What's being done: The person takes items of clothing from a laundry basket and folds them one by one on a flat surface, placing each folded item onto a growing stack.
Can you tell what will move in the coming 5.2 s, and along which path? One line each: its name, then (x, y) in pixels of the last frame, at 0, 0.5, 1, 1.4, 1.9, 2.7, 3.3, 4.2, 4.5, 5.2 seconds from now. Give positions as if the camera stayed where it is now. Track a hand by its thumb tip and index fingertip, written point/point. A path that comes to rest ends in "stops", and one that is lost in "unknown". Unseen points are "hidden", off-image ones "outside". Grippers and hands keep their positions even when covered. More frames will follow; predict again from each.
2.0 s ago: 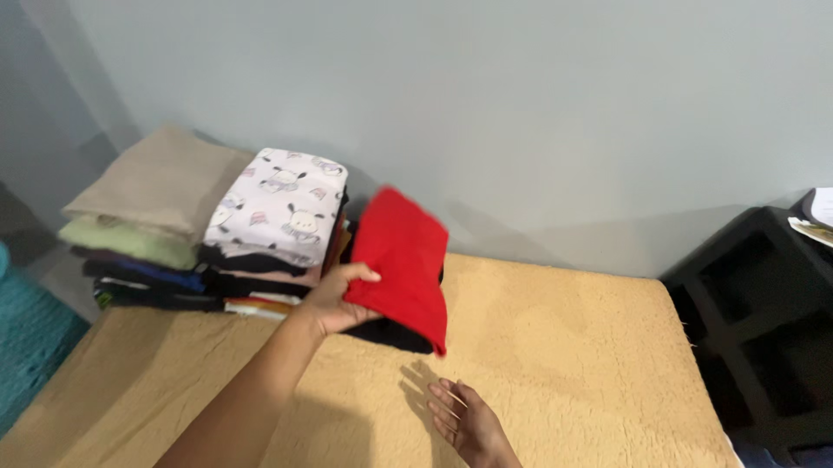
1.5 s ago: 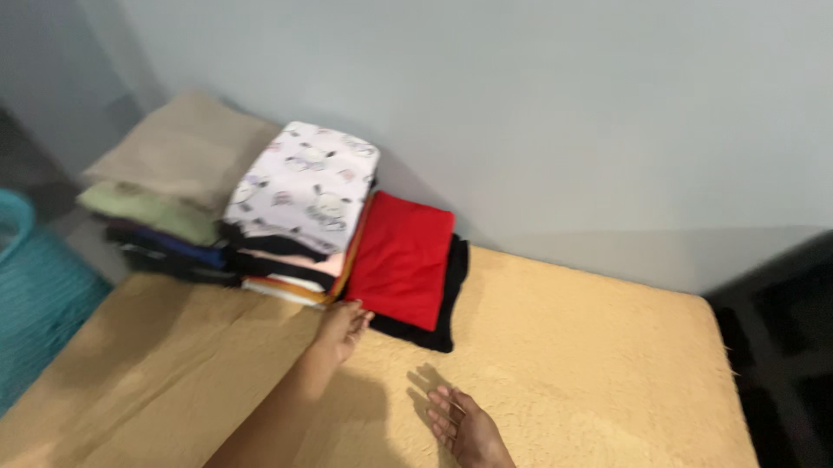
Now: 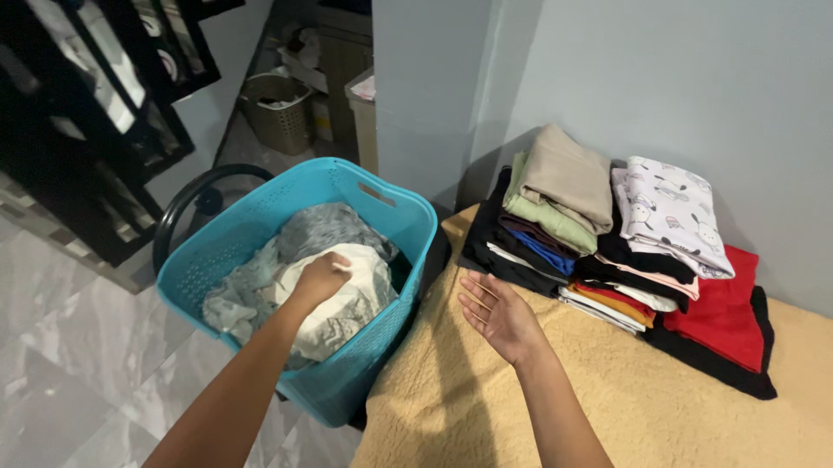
cream short-sleeved bodysuit: (342, 298) (335, 287) (331, 271) (484, 311) outside outside outside outside outside outside
left hand: (350, 275)/(344, 266) (324, 293)/(327, 291) (302, 213)/(296, 212) (443, 232)/(449, 231) (768, 419)/(755, 390) outside outside outside outside outside
right hand: (491, 279)/(472, 277) (489, 280)/(471, 278) (463, 290)/(448, 284) (502, 305)/(496, 281) outside/(821, 384) outside outside outside outside outside

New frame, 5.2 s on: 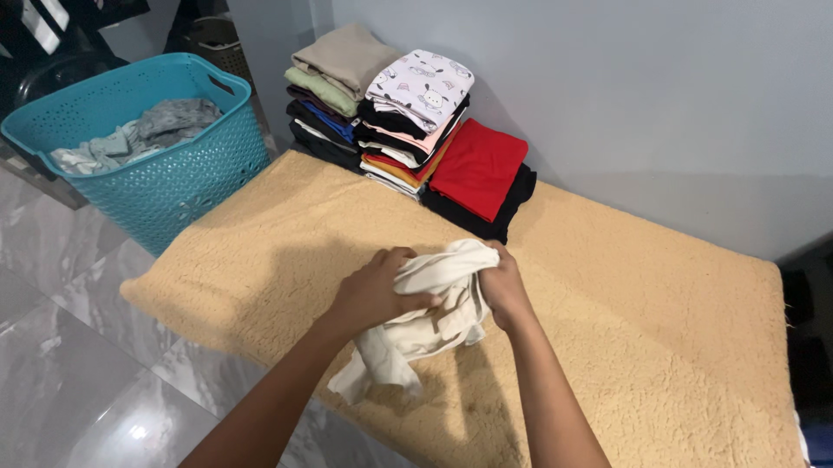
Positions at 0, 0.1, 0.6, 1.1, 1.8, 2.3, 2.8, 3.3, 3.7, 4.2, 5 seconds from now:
cream short-sleeved bodysuit: (423, 312) (419, 319) (426, 314) (428, 327) (430, 330) (420, 323) (413, 333) (438, 313) (455, 276) (405, 295) (405, 285)
left hand: (432, 304)/(411, 257) (430, 293)/(422, 257) (424, 288)/(420, 258) (430, 286)/(434, 271) (433, 309)/(424, 286) (411, 291)/(424, 285) (412, 280)/(412, 273) (436, 271)/(438, 284) (371, 202)/(387, 220) (391, 292)/(397, 290) (433, 322)/(426, 318)
right hand: (475, 258)/(468, 250) (458, 255)/(457, 246) (471, 269)/(470, 264) (464, 303)/(478, 287) (470, 291)/(467, 280) (457, 300)/(464, 278) (451, 315)/(424, 299) (445, 312)/(454, 271) (559, 265)/(572, 250) (410, 321)/(412, 346) (423, 317)/(404, 323)

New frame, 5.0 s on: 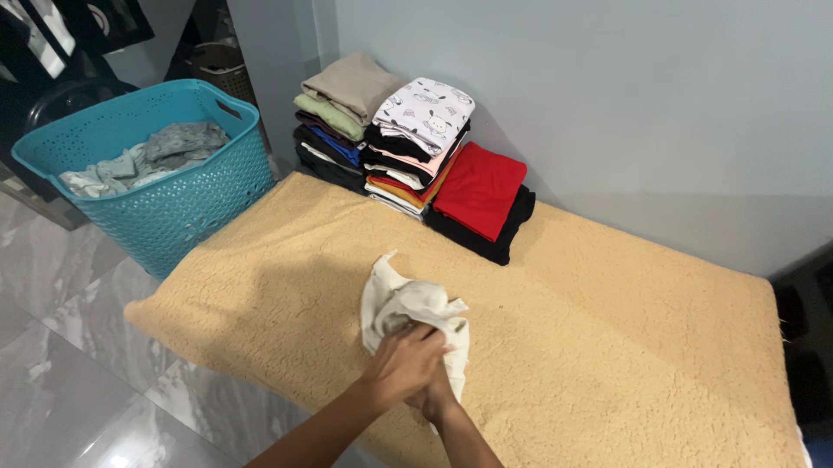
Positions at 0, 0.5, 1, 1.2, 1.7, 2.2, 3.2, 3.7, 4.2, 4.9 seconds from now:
cream short-sleeved bodysuit: (414, 309) (440, 309) (422, 389) (426, 389) (419, 384) (445, 361) (447, 353) (458, 360) (503, 373) (465, 325)
left hand: (444, 348)/(437, 343) (294, 238)/(302, 235) (315, 333)/(304, 312) (414, 363)/(410, 337) (422, 333)/(427, 320) (402, 324)/(398, 329) (375, 268)/(404, 278) (456, 287)/(473, 305) (425, 358)/(424, 325) (380, 238)/(387, 234)
right hand: (431, 342)/(411, 348) (537, 312)/(518, 300) (469, 394)/(494, 377) (475, 382)/(488, 373) (456, 375)/(465, 373) (499, 319)/(474, 314) (513, 330)/(515, 367) (453, 327)/(447, 314) (534, 322)/(515, 308) (580, 336)/(567, 332)

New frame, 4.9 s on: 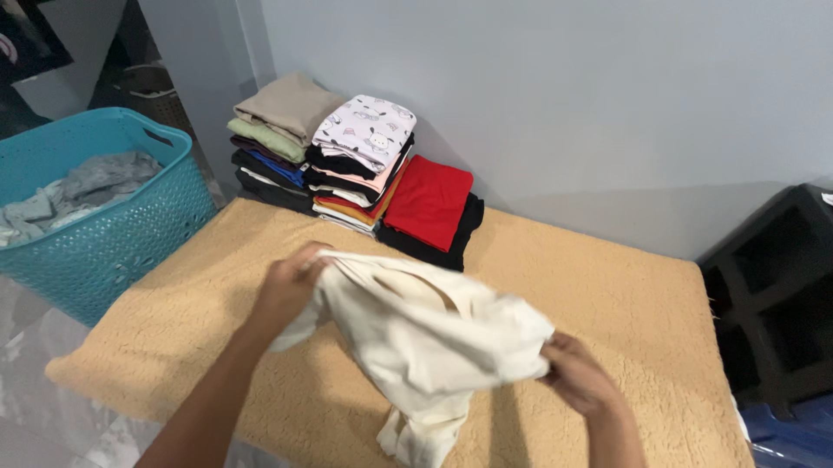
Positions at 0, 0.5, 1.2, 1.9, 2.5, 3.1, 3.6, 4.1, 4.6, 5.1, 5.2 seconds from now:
cream short-sleeved bodysuit: (423, 341) (458, 337) (447, 371) (463, 275) (539, 341) (532, 337) (531, 333) (529, 354) (521, 393) stops
left hand: (326, 263)/(333, 258) (354, 258)/(356, 250) (448, 313)/(444, 307) (469, 156)/(486, 137) (472, 346)/(475, 342) (430, 353)/(431, 353) (456, 369)/(452, 371) (450, 382)/(441, 389) (369, 393)/(381, 397) (402, 364)/(405, 356) (402, 358)/(404, 353)
right hand: (534, 338)/(522, 336) (632, 326)/(593, 302) (482, 357)/(464, 330) (553, 298)/(560, 311) (536, 451)/(534, 451) (557, 421)/(556, 408) (563, 423)/(574, 425) (574, 461)/(587, 443) outside outside/(540, 454) outside/(540, 456)

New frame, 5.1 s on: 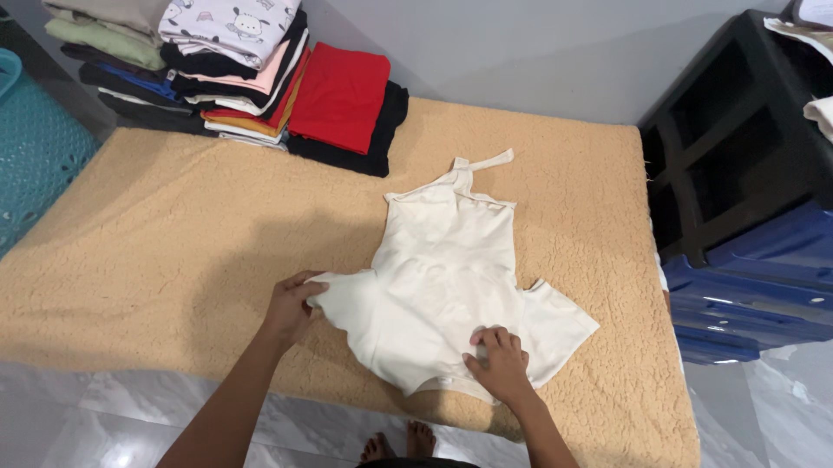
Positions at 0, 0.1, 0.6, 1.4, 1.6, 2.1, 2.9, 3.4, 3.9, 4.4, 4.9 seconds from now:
cream short-sleeved bodysuit: (448, 292) (448, 293) (446, 293) (452, 293) (451, 293) (448, 295) (444, 303) (443, 296) (439, 282) (442, 250) (448, 239)
left hand: (323, 284)/(328, 276) (323, 278)/(326, 273) (316, 304)/(306, 311) (358, 302)/(348, 301) (356, 302)/(350, 295) (315, 271)/(316, 276) (314, 304)/(305, 310) (348, 296)/(345, 290) (370, 231)/(370, 232) (385, 204)/(380, 201) (388, 185)/(396, 190)
right hand: (465, 360)/(475, 344) (466, 359)/(475, 345) (466, 356)/(475, 344) (390, 395)/(406, 339) (389, 396)/(405, 341) (418, 381)/(411, 346) (561, 358)/(602, 353) (493, 321)/(506, 286) (508, 250)/(511, 251) (499, 213)/(507, 203) (520, 201)/(510, 201)

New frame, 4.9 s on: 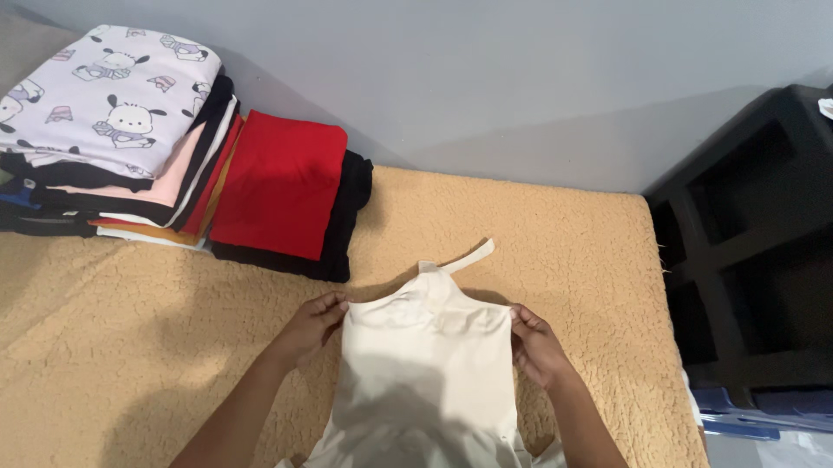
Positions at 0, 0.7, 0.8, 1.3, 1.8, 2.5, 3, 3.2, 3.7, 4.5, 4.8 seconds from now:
cream short-sleeved bodysuit: (424, 387) (427, 377) (427, 374) (424, 368) (435, 404) outside outside outside outside outside outside
left hand: (346, 301)/(357, 304) (439, 298)/(434, 283) (447, 303)/(444, 283) (419, 265)/(420, 255) (409, 356)/(426, 351) outside outside outside outside outside outside
right hand: (513, 315)/(500, 313) (475, 335)/(484, 317) (480, 331)/(480, 319) (490, 323)/(496, 317) (514, 331)/(514, 317) outside/(597, 458) outside outside outside outside outside

